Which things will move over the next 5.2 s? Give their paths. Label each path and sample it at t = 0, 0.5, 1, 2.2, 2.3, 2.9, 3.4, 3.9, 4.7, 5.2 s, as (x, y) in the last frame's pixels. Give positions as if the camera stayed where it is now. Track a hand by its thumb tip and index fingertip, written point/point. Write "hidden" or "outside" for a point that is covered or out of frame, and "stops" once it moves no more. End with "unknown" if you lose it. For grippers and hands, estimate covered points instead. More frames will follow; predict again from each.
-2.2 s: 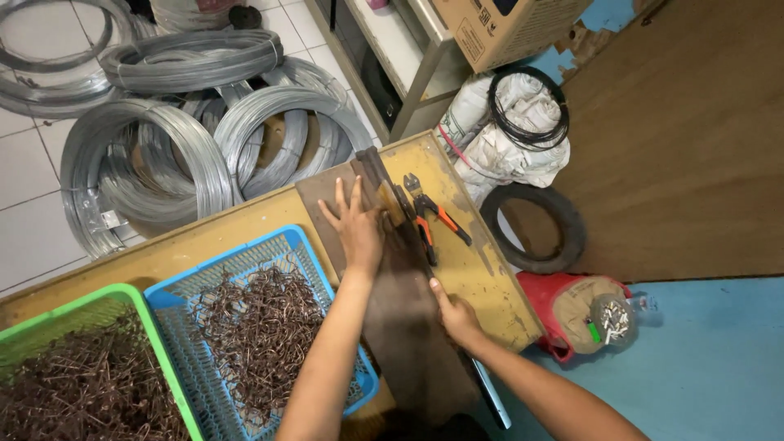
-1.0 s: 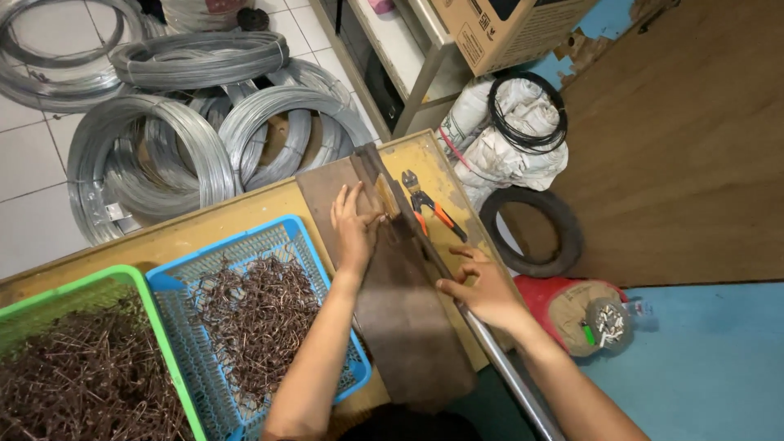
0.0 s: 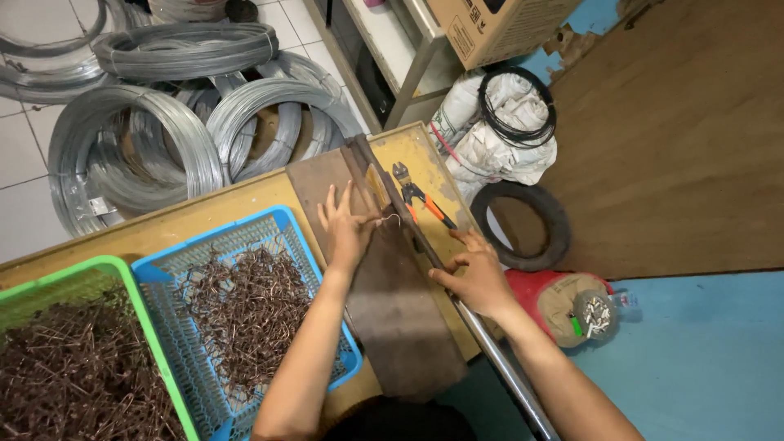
metal bender lever with chrome handle: (437, 266) (424, 277) (420, 276) (416, 286) (416, 286) (416, 286) (416, 286) (416, 286) (438, 279) (448, 266)
small copper wire piece: (390, 218) (381, 250) (377, 259) hidden hidden hidden hidden hidden hidden hidden
small copper wire piece: hidden hidden hidden hidden hidden (97, 409) (233, 339) (350, 254) (365, 217) (364, 211)
left hand: (380, 223)/(379, 217) (373, 260)/(370, 255) (372, 268)/(369, 263) outside outside outside (220, 372)/(213, 364) (337, 269)/(338, 261) (352, 226)/(350, 225) (347, 213)/(348, 213)
right hand: (429, 273)/(445, 279) (421, 287)/(435, 286) (414, 286)/(427, 266) (219, 362)/(211, 358) (182, 397)/(168, 393) (99, 403)/(110, 390) (250, 311)/(256, 310) (365, 241)/(362, 246) (430, 288)/(447, 286) (446, 276)/(458, 281)

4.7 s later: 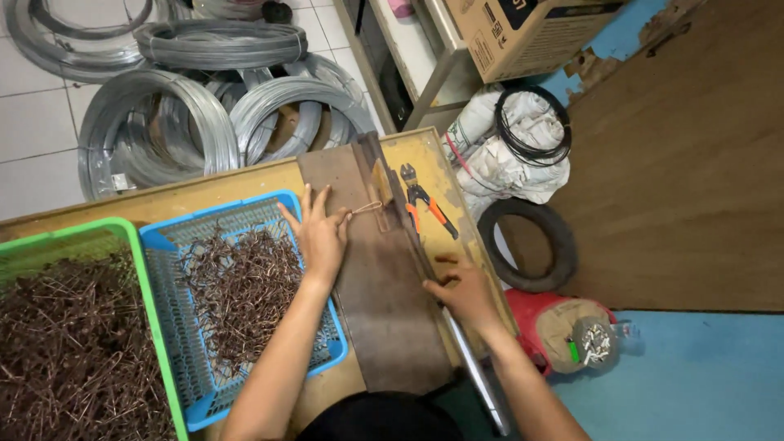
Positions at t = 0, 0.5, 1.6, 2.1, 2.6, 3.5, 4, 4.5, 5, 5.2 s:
metal bender lever with chrome handle: (429, 274) (438, 260) (434, 271) (421, 281) (419, 272) (413, 261) (414, 264) (417, 270) stops
small copper wire piece: (365, 208) (365, 203) (379, 198) (380, 200) (385, 194) (388, 191) hidden hidden hidden hidden
left hand: (351, 216)/(350, 214) (349, 204)/(350, 204) (373, 198)/(373, 194) (374, 199)/(374, 196) (376, 197)/(376, 195) (378, 193)/(379, 196) (379, 190)/(375, 180) (370, 193)/(380, 183) (378, 189)/(380, 189) (380, 194)/(381, 189)
right hand: (420, 283)/(438, 284) (436, 271)/(447, 278) (429, 282)/(441, 288) (416, 291)/(429, 298) (425, 263)/(402, 312) (421, 264)/(428, 308) (417, 274)/(419, 316) (422, 278)/(423, 314) (416, 275)/(418, 315) (421, 280)/(424, 313)

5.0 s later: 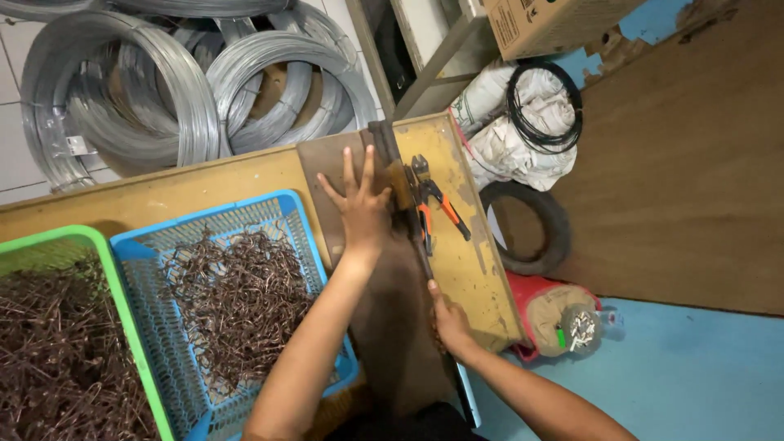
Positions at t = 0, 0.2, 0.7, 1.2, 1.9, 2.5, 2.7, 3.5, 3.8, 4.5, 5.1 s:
metal bender lever with chrome handle: (429, 274) (430, 275) (432, 277) (438, 292) (460, 287) (454, 294) (440, 299) (424, 298) stops
small copper wire piece: hidden hidden hidden hidden (396, 205) (398, 242) (389, 246) (347, 323) (302, 329) hidden hidden
left hand: (394, 191)/(395, 191) (394, 195)/(395, 190) (396, 196)/(393, 187) (396, 201)/(392, 198) (390, 207)/(389, 200) (390, 250)/(386, 243) (375, 255)/(372, 246) (340, 337)/(337, 332) (296, 358)/(292, 352) (189, 416)/(184, 411) outside/(90, 439)
right hand: (429, 285)/(428, 325) (432, 287)/(432, 319) (432, 284)/(430, 326) (426, 303)/(443, 307) (447, 293)/(467, 305) (442, 299)/(458, 308) (433, 300)/(446, 306) (353, 308)/(352, 294) (313, 317)/(311, 307) (159, 365)/(162, 350) (123, 353)/(106, 331)

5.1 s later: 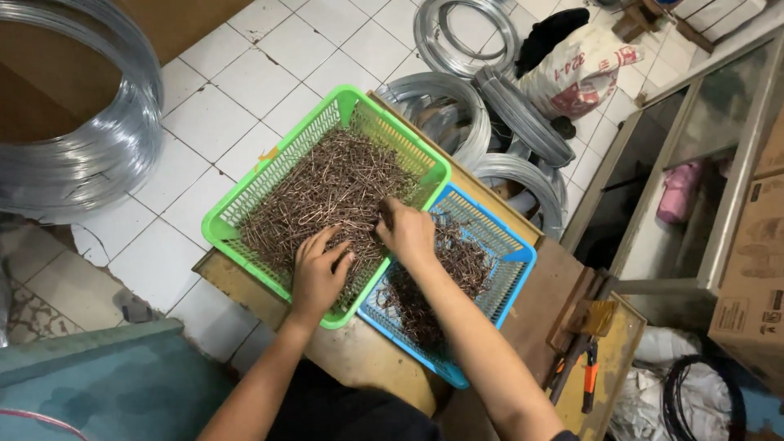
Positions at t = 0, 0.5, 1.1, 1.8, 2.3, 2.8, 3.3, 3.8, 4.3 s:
metal bender lever with chrome handle: (559, 386) (559, 386) (559, 386) (559, 386) (557, 405) (598, 419) (610, 419) (583, 415) (570, 412)
small copper wire piece: hidden (408, 215) (477, 294) (553, 360) (577, 325) (561, 317) (570, 321) (570, 326) (580, 323)
left hand: (352, 256)/(348, 244) (370, 261)/(371, 252) (468, 297)/(474, 289) (543, 355)/(548, 355) (558, 317)/(561, 314) (547, 309)/(547, 309) (559, 317)/(561, 316) (567, 318)/(570, 317) (573, 319)/(573, 314)
right hand: (380, 228)/(386, 211) (427, 213)/(434, 208) (486, 298)/(486, 291) (566, 361)/(549, 362) (531, 405)/(536, 416) (575, 422)/(571, 424) (582, 425)/(576, 427) (559, 415)/(553, 419) (562, 413)/(525, 415)

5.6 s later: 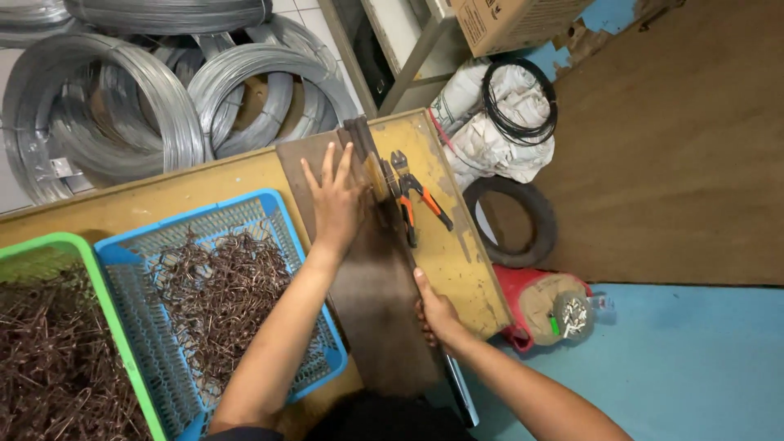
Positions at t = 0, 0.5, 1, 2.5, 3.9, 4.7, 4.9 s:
metal bender lever with chrome handle: (413, 265) (412, 266) (411, 265) (413, 274) (431, 276) (419, 280) (419, 285)
small copper wire piece: hidden hidden hidden hidden (377, 206) (368, 257) (368, 301)
left hand: (370, 190)/(368, 188) (370, 188)/(367, 185) (368, 193)/(374, 192) (368, 189)/(373, 178) (375, 213)/(374, 209) (358, 269)/(356, 263) (358, 308)/(359, 302)
right hand: (416, 269)/(419, 316) (414, 272)/(415, 318) (418, 271)/(423, 310) (412, 285)/(423, 307) (425, 286)/(434, 293) (416, 287)/(424, 287) (419, 286)/(428, 272)

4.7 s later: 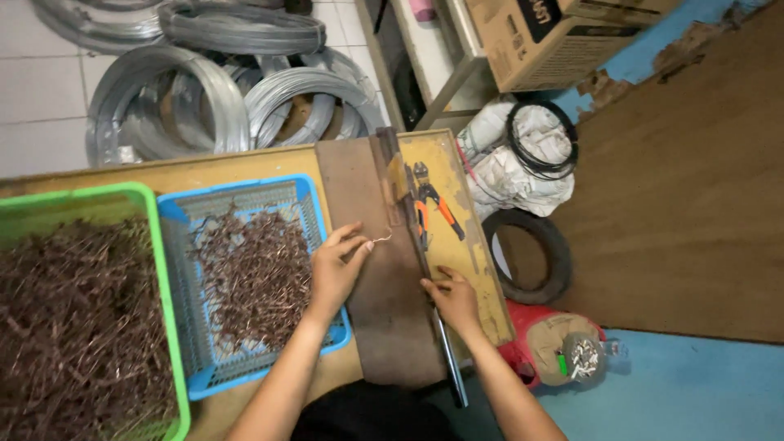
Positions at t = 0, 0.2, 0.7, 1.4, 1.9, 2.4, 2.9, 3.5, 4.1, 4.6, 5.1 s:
metal bender lever with chrome handle: (426, 274) (426, 275) (423, 263) (423, 263) (423, 263) (423, 263) (423, 263) (423, 263) (431, 265) (447, 255) (446, 255)
small copper wire piece: (382, 238) (378, 276) (287, 316) hidden hidden hidden hidden hidden hidden hidden hidden
small copper wire piece: hidden hidden hidden hidden (118, 292) (171, 284) (212, 276) (363, 210) (379, 198) (380, 197) (392, 192)
left hand: (372, 247)/(371, 241) (368, 282)/(369, 276) (273, 332)/(276, 326) (162, 364)/(158, 355) (131, 370)/(115, 357) (160, 321)/(109, 302) (180, 304)/(179, 293) (347, 215)/(348, 214) (364, 199)/(366, 198) (368, 201)/(367, 201) (381, 190)/(382, 192)
right hand: (423, 281)/(431, 284) (426, 276)/(436, 266) (308, 314)/(305, 293) (132, 307)/(147, 288) (137, 286)/(139, 286) (195, 272)/(197, 277) (243, 260)/(238, 260) (421, 222)/(426, 216) (429, 276)/(433, 285) (447, 266)/(446, 272) (445, 267)/(444, 271)

